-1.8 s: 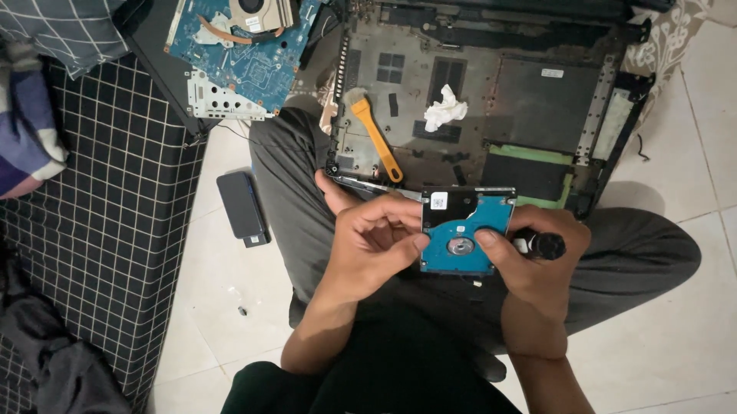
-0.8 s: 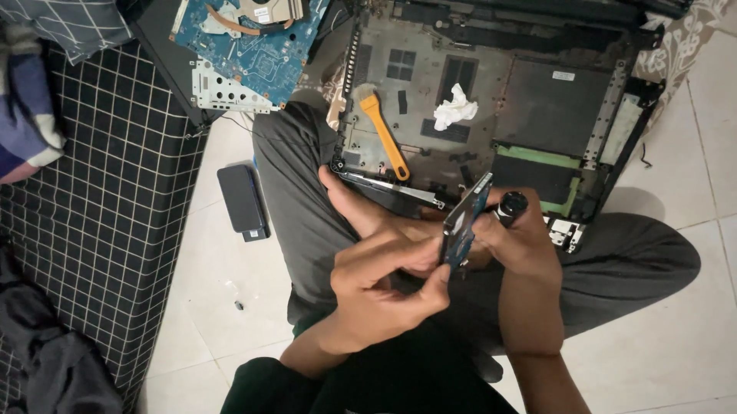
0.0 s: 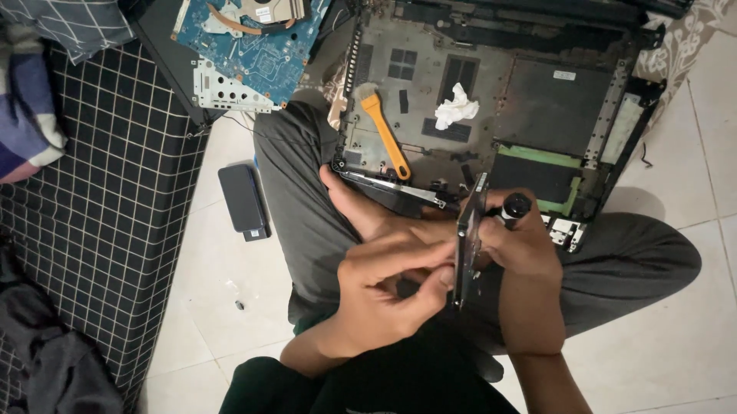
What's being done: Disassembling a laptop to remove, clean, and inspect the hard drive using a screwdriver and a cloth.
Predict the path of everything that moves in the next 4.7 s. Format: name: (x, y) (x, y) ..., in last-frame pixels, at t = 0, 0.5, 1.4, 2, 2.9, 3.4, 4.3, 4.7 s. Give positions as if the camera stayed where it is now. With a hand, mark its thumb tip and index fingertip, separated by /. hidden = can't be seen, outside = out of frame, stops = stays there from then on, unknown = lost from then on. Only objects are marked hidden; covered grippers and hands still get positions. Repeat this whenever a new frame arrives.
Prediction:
blue laptop hard drive: (470, 239) (473, 242) (468, 234) (460, 247) (457, 246) (453, 249) (468, 242) (467, 240)
black and white screwdriver: (511, 208) (529, 215) (492, 210) (482, 212) (475, 210) (474, 212) (533, 232) (533, 232)
left hand: (447, 267)/(450, 240) (446, 258)/(450, 226) (458, 275)/(454, 261) (459, 274)/(452, 257) (461, 269)/(448, 256) (452, 262)/(442, 247) (425, 242)/(436, 230) (427, 242)/(434, 221)
right hand: (481, 222)/(471, 238) (483, 217)/(482, 237) (457, 226)/(453, 239) (446, 227)/(453, 245) (440, 234)/(443, 239) (443, 230)/(445, 247) (477, 229)/(486, 254) (480, 232)/(487, 255)

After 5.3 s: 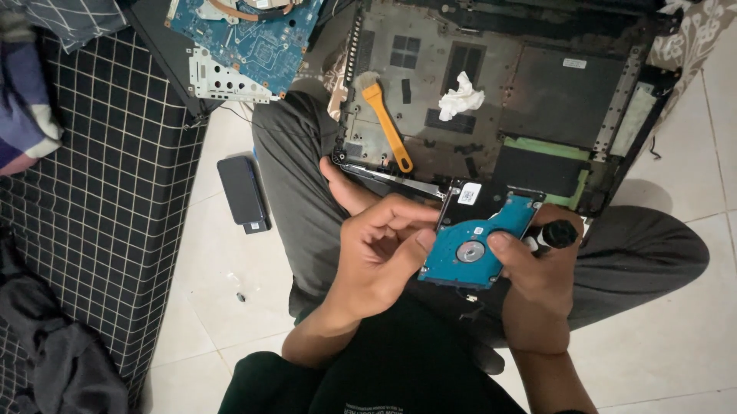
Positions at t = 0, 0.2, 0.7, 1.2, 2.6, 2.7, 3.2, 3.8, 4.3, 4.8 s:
blue laptop hard drive: (477, 235) (478, 230) (471, 213) (474, 213) (434, 183) (423, 173) (389, 173) (372, 177) (382, 177) (373, 179)
black and white screwdriver: (550, 237) (546, 232) (597, 286) (556, 284) (496, 261) (475, 234) (450, 227) (440, 238) (457, 229) (453, 229)
left hand: (430, 232)/(441, 218) (447, 242)/(450, 206) (449, 226)/(449, 194) (453, 229)/(454, 196) (426, 199)/(423, 170) (418, 190)/(411, 163) (389, 178)/(388, 153) (370, 180)/(369, 166) (374, 194)/(374, 173) (367, 187)/(375, 173)
right hand: (498, 236)/(504, 232) (498, 230)/(523, 214) (654, 302)/(620, 268) (581, 308)/(557, 269) (467, 276)/(497, 253) (461, 253)/(482, 233) (451, 239)/(458, 221) (433, 258)/(446, 228) (459, 234)/(460, 220) (444, 234)/(465, 219)

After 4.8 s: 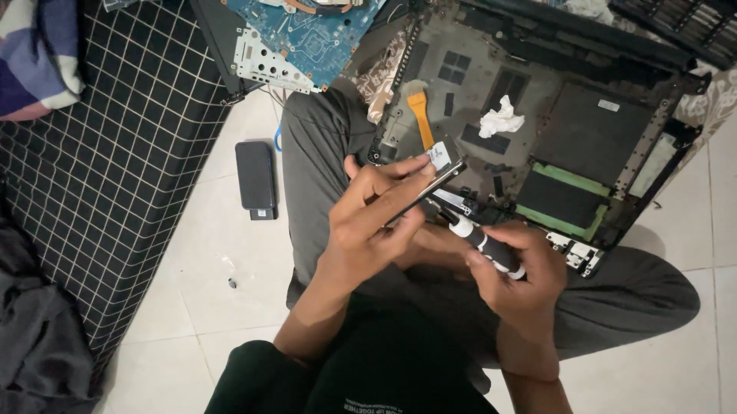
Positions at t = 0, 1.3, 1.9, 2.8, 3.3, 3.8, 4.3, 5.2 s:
blue laptop hard drive: (428, 179) (437, 186) (451, 192) (452, 146) (482, 144) (481, 146) (458, 146) (452, 188)
black and white screwdriver: (481, 241) (488, 249) (487, 252) (482, 223) (499, 226) (501, 230) (533, 244) (514, 225)
left hand: (418, 187)/(435, 174) (429, 197)/(441, 186) (441, 201)/(456, 194) (442, 160)/(460, 136) (469, 167)/(490, 149) (466, 166)/(487, 149) (455, 162)/(464, 140) (454, 225)/(467, 201)
right hand: (472, 246)/(495, 234) (477, 256)/(495, 244) (476, 254)/(485, 244) (472, 215)/(485, 208) (483, 230)/(506, 209) (488, 219)/(506, 217) (513, 239)/(538, 237) (458, 213)/(489, 222)

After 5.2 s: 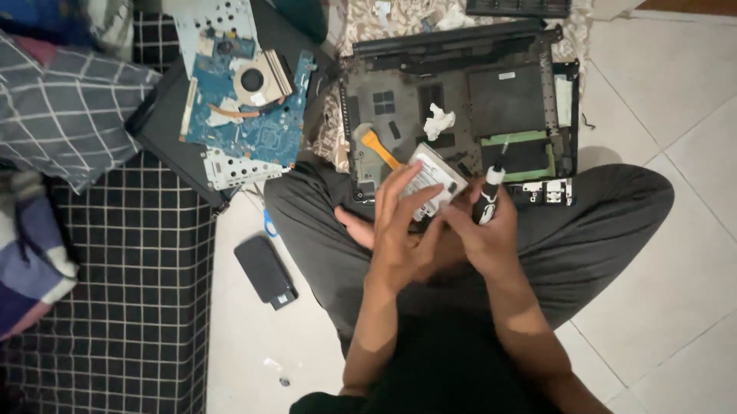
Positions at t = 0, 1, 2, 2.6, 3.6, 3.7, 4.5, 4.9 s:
blue laptop hard drive: (428, 184) (423, 292) (328, 252) (332, 241) (430, 185) (434, 180) (485, 139) (434, 175)
black and white screwdriver: (491, 191) (540, 249) (544, 106) (536, 88) stops
left hand: (445, 211)/(444, 187) (406, 290)/(402, 299) (320, 217)/(332, 218) (317, 213)/(328, 209) (398, 179)/(397, 164) (378, 183)/(390, 195) (286, 255)/(261, 249) (400, 181)/(401, 170)
right hand: (444, 203)/(470, 198) (529, 260)/(525, 262) (542, 116)/(553, 97) (470, 121)/(473, 92) (447, 181)/(441, 180) (447, 172)/(447, 174) (496, 131)/(498, 126) (447, 174)/(449, 158)

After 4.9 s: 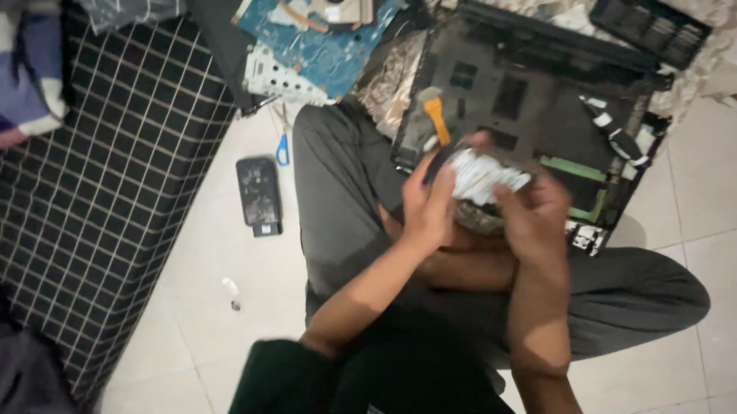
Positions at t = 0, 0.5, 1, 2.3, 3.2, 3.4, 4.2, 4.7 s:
blue laptop hard drive: (481, 178) (476, 179) (459, 204) (423, 209) (447, 224) (454, 220) (466, 191) (475, 206)
crumpled white cloth: hidden (468, 214) hidden (463, 253) (439, 255) (464, 237) (479, 204) (455, 195)
left hand: (447, 170)/(452, 159) (462, 141)/(491, 134) (464, 170)/(548, 150) (392, 191)/(451, 137) (426, 212)/(486, 173) (417, 187)/(486, 139) (449, 165)/(486, 115) (432, 174)/(524, 144)
right hand: (493, 183)/(502, 167) (479, 225)/(459, 202) (486, 220)/(468, 201) (474, 271)/(467, 257) (444, 264)/(441, 248) (470, 244)/(467, 232) (487, 219)/(480, 204) (472, 217)/(458, 197)

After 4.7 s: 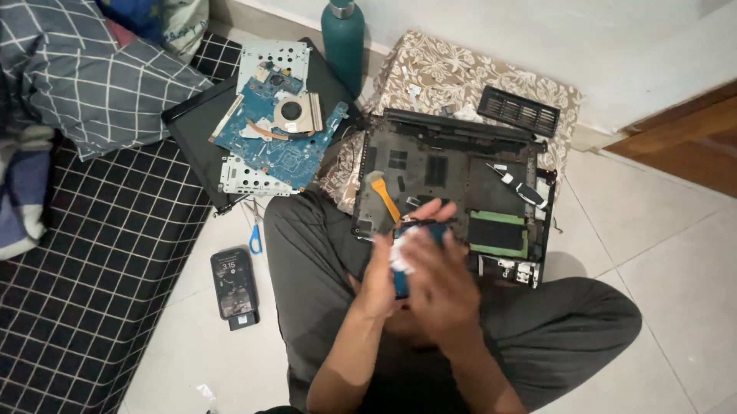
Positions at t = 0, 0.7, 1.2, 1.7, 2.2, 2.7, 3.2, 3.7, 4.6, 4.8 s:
blue laptop hard drive: (415, 255) (407, 256) (415, 251) (418, 256) (414, 262) (404, 252) (371, 246) stops
crumpled white cloth: (403, 252) (434, 262) (401, 267) (404, 256) (400, 262) (388, 277) (389, 293) (408, 263) (396, 283) (398, 282)
left hand: (375, 235)/(442, 204) (373, 233)/(416, 203) (382, 233)/(420, 204) (368, 234)/(429, 205) (365, 244)/(435, 213) (346, 232)/(415, 203) (321, 234)/(353, 203) (327, 242)/(357, 213) (326, 235)/(355, 201) (325, 237)/(355, 206)
right hand: (417, 267)/(403, 252) (444, 272)/(441, 260) (406, 274)/(395, 268) (412, 266)/(400, 256) (412, 270)/(395, 265) (388, 294)/(383, 283) (398, 298)/(382, 297) (427, 272)/(407, 264) (415, 283)/(393, 291) (415, 286)/(396, 290)

